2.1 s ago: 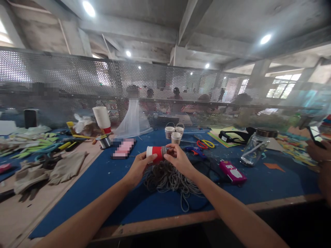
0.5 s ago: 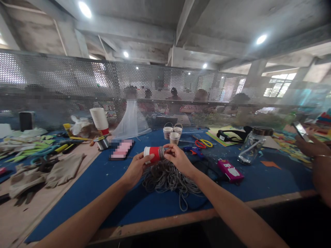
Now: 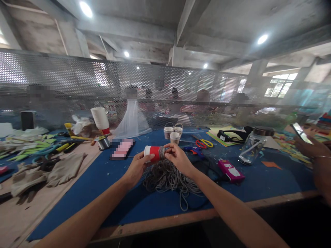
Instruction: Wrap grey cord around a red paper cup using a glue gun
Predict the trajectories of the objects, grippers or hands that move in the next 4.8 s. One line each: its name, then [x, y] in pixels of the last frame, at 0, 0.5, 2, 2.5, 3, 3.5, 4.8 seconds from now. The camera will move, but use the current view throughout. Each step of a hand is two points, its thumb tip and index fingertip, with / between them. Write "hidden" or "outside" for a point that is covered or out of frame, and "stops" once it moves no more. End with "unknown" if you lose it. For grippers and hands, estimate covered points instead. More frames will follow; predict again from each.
red paper cup with white rim: [154, 153] [155, 152] [154, 152] [152, 151] [151, 148] [155, 143] [158, 143]
left hand: [155, 154]/[157, 151] [157, 156]/[159, 152] [156, 156]/[158, 153] [154, 153]/[155, 151] [153, 152]/[152, 149] [154, 144]/[156, 137] [166, 156]/[165, 161]
right hand: [166, 154]/[165, 148] [167, 154]/[164, 149] [166, 152]/[163, 150] [169, 159]/[170, 161] [168, 167]/[168, 168] [167, 162]/[168, 161] [172, 152]/[172, 154]

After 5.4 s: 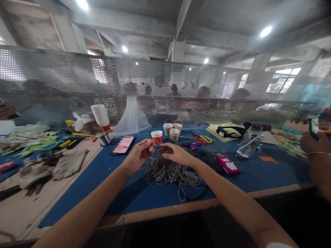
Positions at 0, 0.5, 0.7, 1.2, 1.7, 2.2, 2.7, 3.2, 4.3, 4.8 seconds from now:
left hand: [152, 142]/[152, 145] [158, 147]/[159, 149] [159, 151]/[159, 150] [161, 154]/[160, 155] [157, 148]/[158, 149] [160, 152]/[160, 150] [152, 144]/[154, 146] [152, 145]/[155, 145] [157, 152]/[159, 153] [159, 153]/[159, 153]
right hand: [163, 156]/[159, 147] [164, 147]/[163, 148] [168, 143]/[168, 145] [198, 123]/[194, 120] [175, 136]/[176, 133] [173, 138]/[172, 140] [198, 124]/[195, 128] [155, 160]/[153, 157] [177, 134]/[177, 135] [168, 143]/[166, 145]

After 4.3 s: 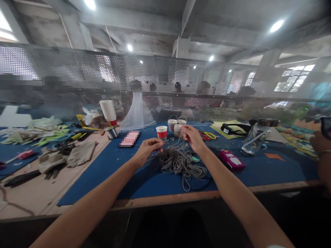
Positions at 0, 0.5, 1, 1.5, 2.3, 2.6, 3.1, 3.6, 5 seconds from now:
left hand: [163, 144]/[164, 145] [164, 145]/[164, 145] [165, 145]/[165, 137] [158, 139]/[158, 142] [167, 150]/[169, 141] [165, 149]/[168, 146] [153, 139]/[155, 137] [146, 134]/[147, 131] [164, 145]/[164, 145]
right hand: [182, 128]/[182, 129] [173, 136]/[171, 138] [183, 130]/[179, 133] [179, 129]/[176, 137] [175, 134]/[168, 142] [178, 131]/[172, 139] [207, 118]/[201, 125] [222, 117]/[211, 125] [169, 141]/[166, 141]

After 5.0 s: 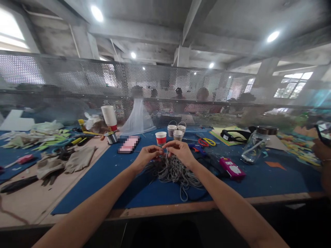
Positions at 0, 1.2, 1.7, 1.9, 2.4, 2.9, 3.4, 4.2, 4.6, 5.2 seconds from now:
red paper cup with white rim: [161, 138] [158, 141] [158, 148] [158, 147] [158, 147] [157, 147] stops
blue glue gun: [197, 148] [197, 148] [197, 148] [197, 148] [197, 148] [197, 148] [197, 148] [194, 147] [195, 147] [189, 128]
left hand: [163, 152]/[163, 152] [156, 139]/[155, 140] [159, 149]/[158, 146] [159, 149]/[160, 146] [161, 151]/[161, 147] [162, 152]/[161, 148] [161, 152]/[161, 149] stops
right hand: [168, 148]/[165, 147] [173, 142]/[171, 142] [169, 145]/[166, 144] [171, 145]/[166, 144] [170, 148]/[165, 145] [169, 149]/[164, 146] [168, 150]/[163, 147] [197, 147]/[200, 146] [197, 149]/[202, 150] [190, 133]/[193, 131]

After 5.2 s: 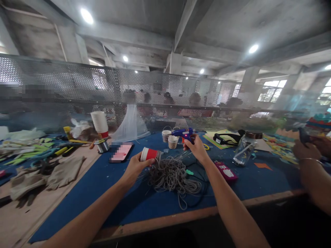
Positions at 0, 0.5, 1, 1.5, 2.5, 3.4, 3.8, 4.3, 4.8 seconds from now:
blue glue gun: [184, 134] [173, 139] [171, 141] [169, 146] [167, 154] stops
left hand: [155, 159]/[154, 157] [155, 158]/[154, 156] [155, 158]/[154, 155] [154, 157]/[152, 154] [151, 154]/[148, 151] stops
right hand: [185, 139]/[188, 137] [174, 146]/[174, 147] [171, 148]/[171, 148] [167, 153]/[166, 154] [165, 160]/[168, 158] stops

